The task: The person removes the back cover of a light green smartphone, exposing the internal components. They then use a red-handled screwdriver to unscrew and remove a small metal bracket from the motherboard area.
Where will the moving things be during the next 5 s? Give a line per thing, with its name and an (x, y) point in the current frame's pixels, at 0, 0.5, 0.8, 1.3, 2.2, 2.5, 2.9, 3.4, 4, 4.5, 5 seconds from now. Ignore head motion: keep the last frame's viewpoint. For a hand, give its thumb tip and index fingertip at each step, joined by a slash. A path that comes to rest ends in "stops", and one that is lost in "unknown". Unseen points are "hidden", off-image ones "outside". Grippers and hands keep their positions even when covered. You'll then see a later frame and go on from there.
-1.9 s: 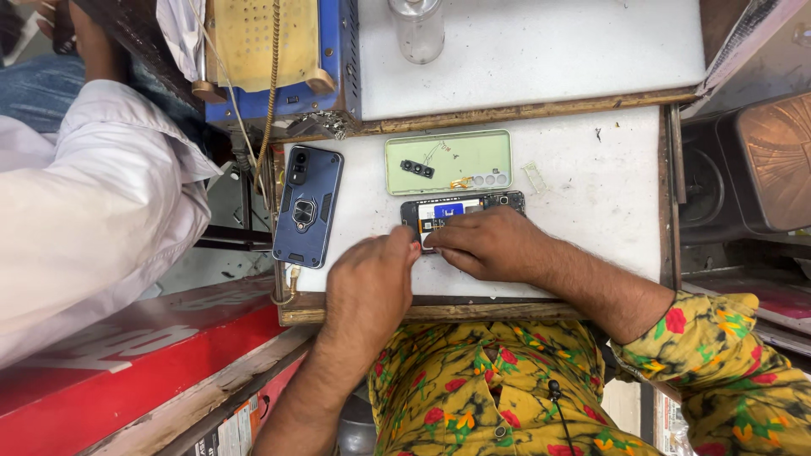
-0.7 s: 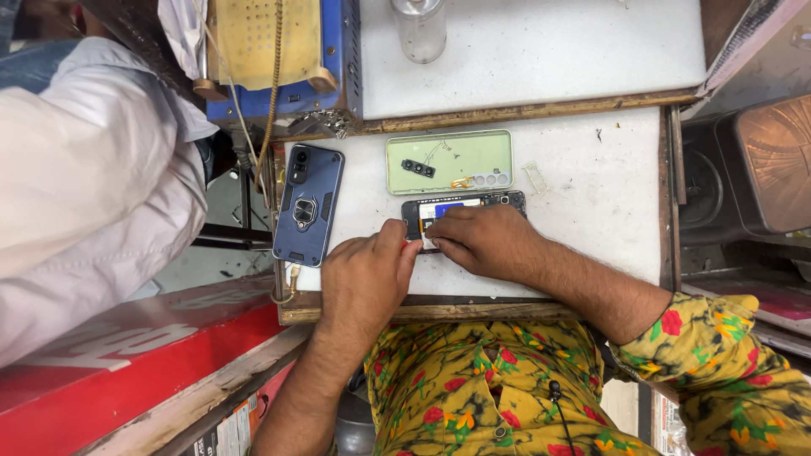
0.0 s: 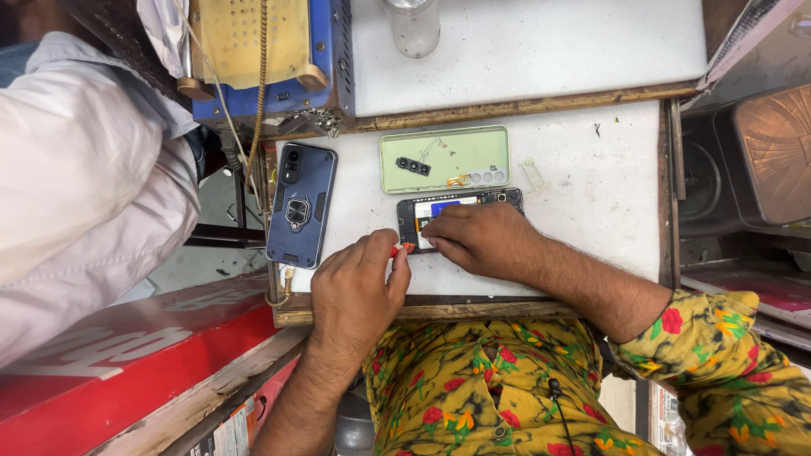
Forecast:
red-handled screwdriver: (398, 250) (400, 249) (401, 250) hidden hidden hidden hidden hidden (400, 248) (356, 262) (372, 262)
left hand: (401, 251)/(390, 239) (405, 250)/(394, 236) (405, 250)/(392, 236) (408, 255)/(410, 233) (416, 251)/(408, 220) (416, 249)/(409, 225) (416, 247)/(397, 229) (410, 250)/(401, 232) (407, 248)/(396, 234) (376, 250)/(355, 238) (390, 248)/(372, 232)

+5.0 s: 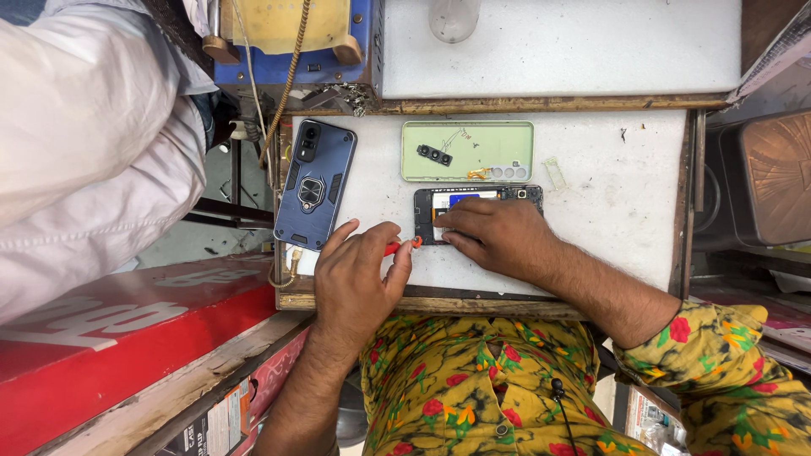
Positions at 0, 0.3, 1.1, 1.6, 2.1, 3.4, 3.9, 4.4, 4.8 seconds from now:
left hand: (413, 235)/(398, 215) (417, 232)/(399, 215) (400, 239)/(372, 211) (412, 227)/(387, 200) (415, 230)/(399, 203) (422, 236)/(419, 215) (417, 245)/(416, 223) stops
right hand: (448, 240)/(440, 220) (443, 245)/(437, 222) (434, 358)/(414, 351) (432, 321)/(423, 322) (422, 326)/(412, 307) (471, 317)/(463, 307) (499, 280)/(480, 268) (437, 248)/(435, 222) (439, 249)/(434, 226)

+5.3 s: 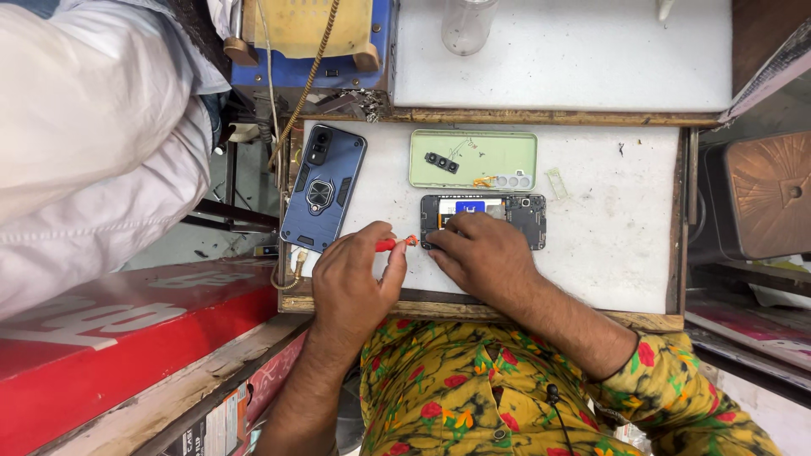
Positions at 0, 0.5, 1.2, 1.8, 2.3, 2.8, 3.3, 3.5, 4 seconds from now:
red-handled screwdriver: (389, 244) (367, 241) (364, 243) (368, 242) (378, 218) (475, 205) (479, 200) (479, 200) hidden
small black bracket: (430, 217) (429, 211) (459, 127) (444, 155) stops
opened smartphone with exposed battery: (483, 219) (483, 219) (483, 219) (483, 219) (480, 220) (470, 227) (471, 225) (473, 225) (498, 229)
left hand: (401, 243)/(384, 221) (378, 235)/(352, 216) (375, 235)/(349, 217) (379, 233)/(351, 213) (389, 208)/(356, 176) (482, 209)/(472, 171) (487, 203)/(482, 171) (488, 202)/(483, 169) (506, 203)/(510, 192)
right hand: (432, 254)/(433, 236) (422, 251)/(429, 238) (453, 160)/(464, 150) (470, 144)/(475, 135) (535, 252)/(538, 207) (523, 266)/(534, 218) (524, 267)/(534, 210) (523, 266)/(534, 208) (520, 261)/(531, 204)

